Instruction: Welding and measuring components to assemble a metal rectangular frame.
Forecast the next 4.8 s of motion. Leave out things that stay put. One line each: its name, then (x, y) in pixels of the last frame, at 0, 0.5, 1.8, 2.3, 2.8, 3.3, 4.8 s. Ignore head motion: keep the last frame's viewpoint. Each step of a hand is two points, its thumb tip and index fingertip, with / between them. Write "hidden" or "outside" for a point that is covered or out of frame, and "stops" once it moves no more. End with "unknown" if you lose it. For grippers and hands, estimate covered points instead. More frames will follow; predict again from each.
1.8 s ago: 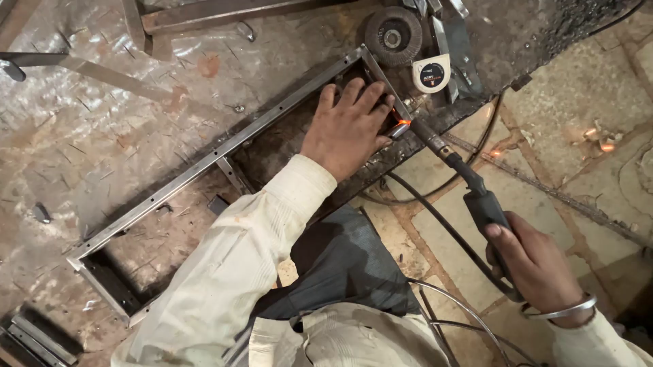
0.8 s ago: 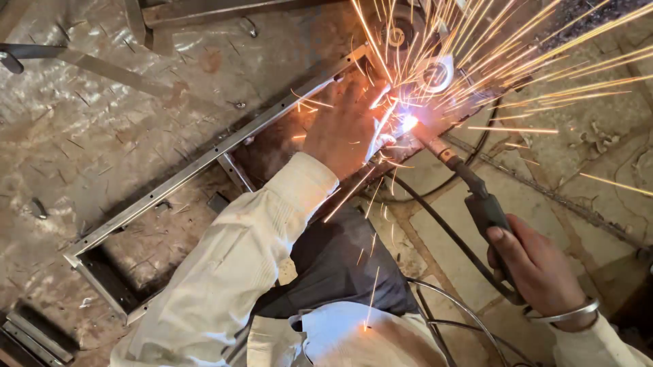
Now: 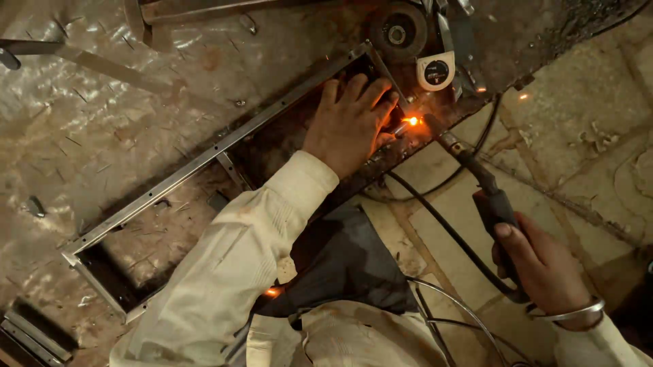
MIG welding torch with black handle: (490, 200) (489, 204) (492, 205) (502, 214) (513, 210) (519, 198) (194, 264)
left hand: (392, 140)/(391, 93) (376, 129)/(379, 118) (398, 143)/(396, 98) (388, 135)/(396, 114) (405, 149)/(405, 104) (389, 149)/(395, 111) (106, 366)/(75, 339)
right hand: (503, 224)/(495, 230) (504, 232)/(495, 241) (501, 227)/(503, 241) (513, 246)/(515, 222) (525, 236)/(514, 242) (533, 223)/(508, 227) (212, 288)/(241, 274)

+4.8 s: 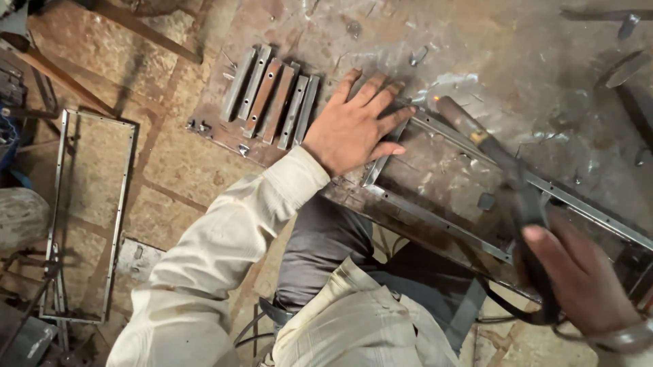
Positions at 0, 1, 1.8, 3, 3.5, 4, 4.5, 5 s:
MIG welding torch with black handle: (524, 200) (473, 181) (512, 185) (484, 179) (482, 177) (487, 177) (494, 177) (487, 183)
left hand: (403, 152)/(409, 108) (400, 133)/(380, 132) (413, 147)/(404, 99) (399, 158)/(384, 158) (404, 156)/(388, 160) (396, 164)/(393, 168) (402, 150)/(386, 156) (397, 160)/(388, 162)
right hand: (536, 233)/(528, 242) (481, 209)/(483, 190) (522, 214)/(519, 222) (516, 205)/(510, 231) (518, 203)/(507, 227) (520, 202)/(521, 237) (527, 202)/(523, 233) (518, 207)/(515, 234)

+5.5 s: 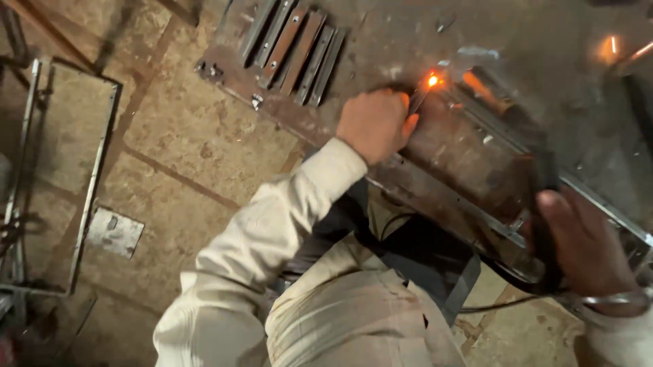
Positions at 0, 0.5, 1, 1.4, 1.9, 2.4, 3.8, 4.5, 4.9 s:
MIG welding torch with black handle: (541, 168) (557, 175) (574, 183) (574, 183) (574, 183) (599, 235) (454, 212) (464, 214) (453, 217)
left hand: (414, 117)/(396, 114) (420, 110)/(402, 88) (423, 109)/(403, 84) (420, 106)/(395, 84) (420, 104)/(400, 79) (419, 117)/(407, 41) (405, 116)/(434, 29) (403, 119)/(429, 34) (409, 89)/(430, 39)
right hand: (541, 195)/(526, 207) (601, 181)/(597, 186) (368, 186)/(396, 139) (366, 176)/(390, 133) (544, 212)/(622, 208) (583, 253)/(591, 238) (478, 234)/(485, 214) (483, 236)/(495, 240) (470, 244)/(475, 237)

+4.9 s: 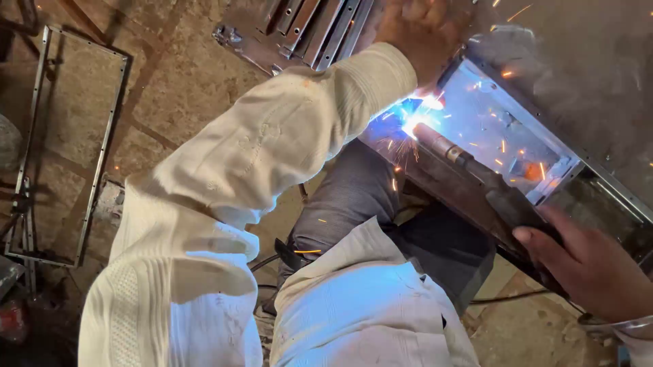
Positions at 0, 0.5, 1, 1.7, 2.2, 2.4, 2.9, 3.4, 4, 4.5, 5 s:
MIG welding torch with black handle: (505, 200) (616, 258) outside (613, 286) (577, 283) (569, 282) (591, 293) (578, 287) (573, 286) (632, 259) (632, 267)
left hand: (443, 65)/(466, 6) (421, 88)/outside (536, 238)/(592, 192) (558, 225)/(589, 188) (594, 171)/(552, 137) (588, 168)/(548, 133) (542, 234)/(593, 197) (550, 241)/(582, 200) (597, 198)/(625, 144) (588, 204)/(609, 171) (585, 203)/(619, 164)
right hand: (518, 233)/(523, 225) (557, 287)/(550, 286) (619, 339)/(581, 323) (547, 293)/(552, 277) (518, 292)/(533, 277) (514, 289)/(523, 275) (535, 301)/(521, 292) (527, 298)/(522, 288) (522, 300)/(523, 287) (561, 269)/(558, 258) (566, 276)/(551, 265)

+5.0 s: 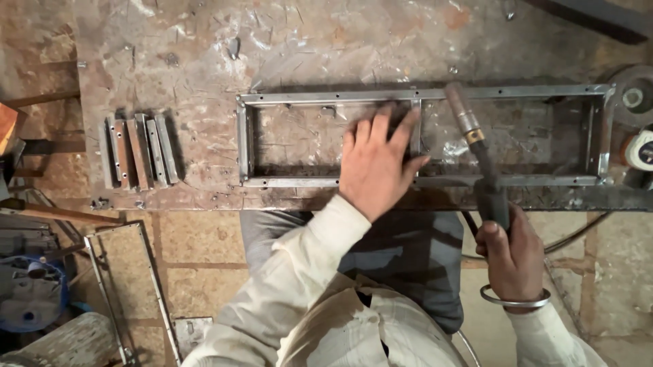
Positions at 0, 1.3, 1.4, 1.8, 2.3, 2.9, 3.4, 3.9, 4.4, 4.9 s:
MIG welding torch with black handle: (491, 192) (473, 207) (467, 214) (465, 218) (497, 202) (484, 194) (461, 189) (494, 202) stops
left hand: (425, 156)/(414, 108) (414, 157)/(391, 147) (414, 157)/(389, 150) (413, 161)/(387, 152) (433, 135)/(411, 84) (435, 137)/(416, 90) (423, 167)/(414, 129) (435, 152)/(414, 93) (427, 142)/(417, 98) (428, 131)/(398, 135)
right hand: (488, 218)/(491, 205) (479, 237)/(485, 214) (475, 243)/(482, 217) (466, 244)/(475, 218) (494, 229)/(488, 222) (485, 223)/(486, 214) (464, 217)/(474, 199) (493, 226)/(488, 223) (494, 224)/(493, 216) (500, 226)/(503, 211)

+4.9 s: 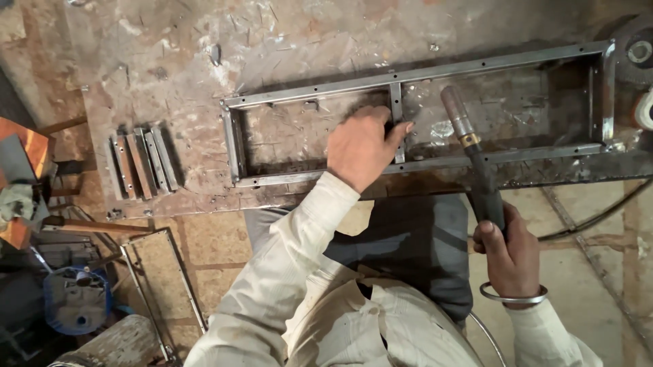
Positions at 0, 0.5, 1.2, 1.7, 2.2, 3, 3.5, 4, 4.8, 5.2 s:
MIG welding torch with black handle: (485, 192) (481, 204) (469, 221) (486, 216) (498, 212) (523, 214) (525, 208) (521, 198) (562, 192) (555, 210)
left hand: (411, 126)/(382, 132) (411, 137)/(379, 131) (409, 107)/(374, 111) (406, 136)/(379, 104) (409, 187)/(401, 148) (407, 109)/(381, 103) (397, 112)/(383, 107) unknown
right hand: (486, 219)/(490, 202) (482, 236)/(491, 211) (474, 248)/(475, 221) (485, 245)/(486, 230) (500, 243)/(499, 230) (541, 242)/(546, 247) (547, 235)/(554, 237) (547, 225)/(569, 237) (578, 220)/(570, 225) (579, 240)/(595, 246)

